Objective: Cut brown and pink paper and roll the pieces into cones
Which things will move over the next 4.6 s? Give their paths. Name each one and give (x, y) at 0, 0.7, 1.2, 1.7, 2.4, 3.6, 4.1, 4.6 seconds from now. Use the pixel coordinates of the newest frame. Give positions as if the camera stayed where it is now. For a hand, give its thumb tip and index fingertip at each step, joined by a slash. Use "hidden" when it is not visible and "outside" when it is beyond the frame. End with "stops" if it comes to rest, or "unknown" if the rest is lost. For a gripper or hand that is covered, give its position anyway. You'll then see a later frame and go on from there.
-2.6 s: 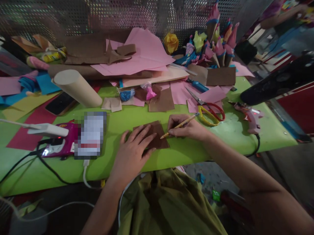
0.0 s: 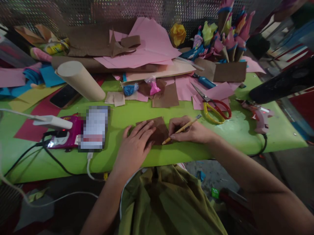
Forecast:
yellow pencil: (182, 129) (178, 116) (180, 122) (180, 131) (177, 118) (178, 128) (178, 132) (173, 118)
left hand: (151, 140)/(156, 130) (152, 140)/(155, 130) (151, 140)/(152, 130) (148, 137)/(153, 130) (147, 139)/(150, 130) (144, 140)/(147, 133) stops
right hand: (169, 140)/(173, 138) (165, 118)/(168, 118) (167, 126)/(169, 127) (167, 140)/(170, 140) (161, 120)/(166, 119) (164, 134)/(167, 134) (165, 141)/(168, 141) (158, 121)/(163, 119)

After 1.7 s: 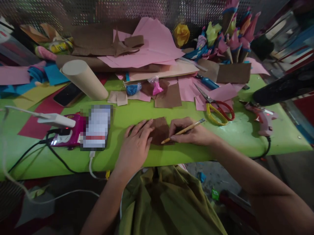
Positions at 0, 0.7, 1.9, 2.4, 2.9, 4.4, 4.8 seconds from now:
yellow pencil: (183, 131) (179, 118) (181, 128) (181, 132) (176, 118) (175, 127) (173, 122)
left hand: (151, 137)/(155, 129) (149, 139)/(152, 130) (146, 140)/(149, 133) (147, 139)/(149, 133) (146, 140)/(149, 133) stops
right hand: (170, 140)/(173, 140) (164, 120)/(168, 119) (167, 134)/(169, 134) (168, 141)/(170, 141) (161, 120)/(165, 119) (161, 133)/(164, 132) (157, 129)/(163, 126)

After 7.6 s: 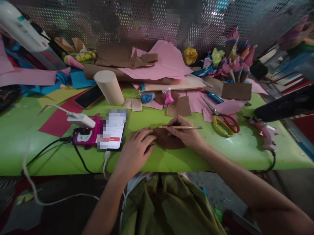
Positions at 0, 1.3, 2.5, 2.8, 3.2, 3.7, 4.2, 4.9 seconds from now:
right hand: (166, 127)/(169, 128) (165, 129)/(170, 129) (166, 136)/(170, 137) (165, 135)/(170, 137) (162, 129)/(166, 130) (161, 128)/(165, 129) (164, 134)/(168, 136) (164, 128)/(167, 129)

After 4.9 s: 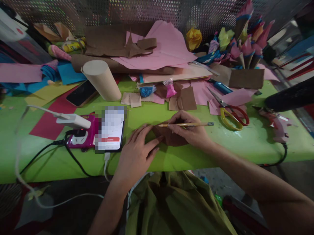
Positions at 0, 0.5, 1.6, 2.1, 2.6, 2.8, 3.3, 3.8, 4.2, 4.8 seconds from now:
yellow pencil: (186, 125) (179, 127) (193, 121) (202, 116) (204, 115) (191, 123) (178, 128) (183, 126) (193, 122) (204, 116)
right hand: (167, 125)/(171, 126) (160, 129)/(164, 129) (176, 121)/(178, 123) (184, 116)/(188, 119) (186, 115)/(191, 118) (172, 123)/(177, 125) (160, 130)/(164, 131) (166, 127)/(169, 128) (176, 122)/(179, 123) (186, 116)/(190, 119)

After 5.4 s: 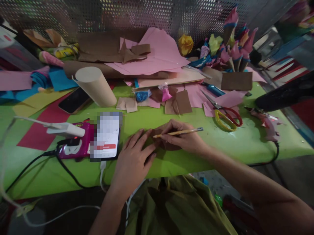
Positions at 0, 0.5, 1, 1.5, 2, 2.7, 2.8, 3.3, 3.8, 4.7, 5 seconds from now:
yellow pencil: (179, 133) (181, 132) (198, 121) (200, 119) (183, 132) (192, 126) (197, 123) (204, 118) (182, 135) (202, 120) (205, 120)
small brown paper piece: (164, 137) (164, 137) (169, 135) (169, 135) (165, 135) (168, 135) (169, 135) (169, 134) (164, 135) (170, 134) (170, 134)
right hand: (159, 137)/(165, 138) (164, 134)/(168, 135) (181, 123)/(185, 125) (184, 121)/(187, 123) (165, 136)/(170, 137) (175, 128)/(179, 131) (179, 125)/(183, 128) (185, 120)/(191, 123) (163, 140)/(168, 140) (185, 123)/(189, 125) (185, 121)/(191, 124)

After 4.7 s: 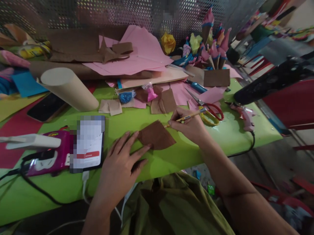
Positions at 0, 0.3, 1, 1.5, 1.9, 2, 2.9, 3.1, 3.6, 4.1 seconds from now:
yellow pencil: (186, 118) (188, 118) (171, 135) (174, 133) (186, 121) (188, 119) (173, 137) (178, 132) (189, 120) (175, 137)
left hand: (142, 157)/(150, 145) (143, 157)/(149, 146) (147, 160)/(152, 148) (146, 160)/(152, 149) (144, 158)/(151, 147) (144, 158)/(150, 147) (148, 163)/(154, 149) (147, 162)/(153, 150) (144, 161)/(152, 149) (148, 164)/(154, 149)
right hand: (171, 123)/(174, 125) (170, 121)/(176, 124) (152, 142)/(158, 143) (157, 138)/(161, 140) (170, 125)/(175, 128) (172, 124)/(176, 126) (154, 143)/(159, 144) (161, 137)/(166, 139) (173, 124)/(179, 127) (157, 145)/(163, 145)

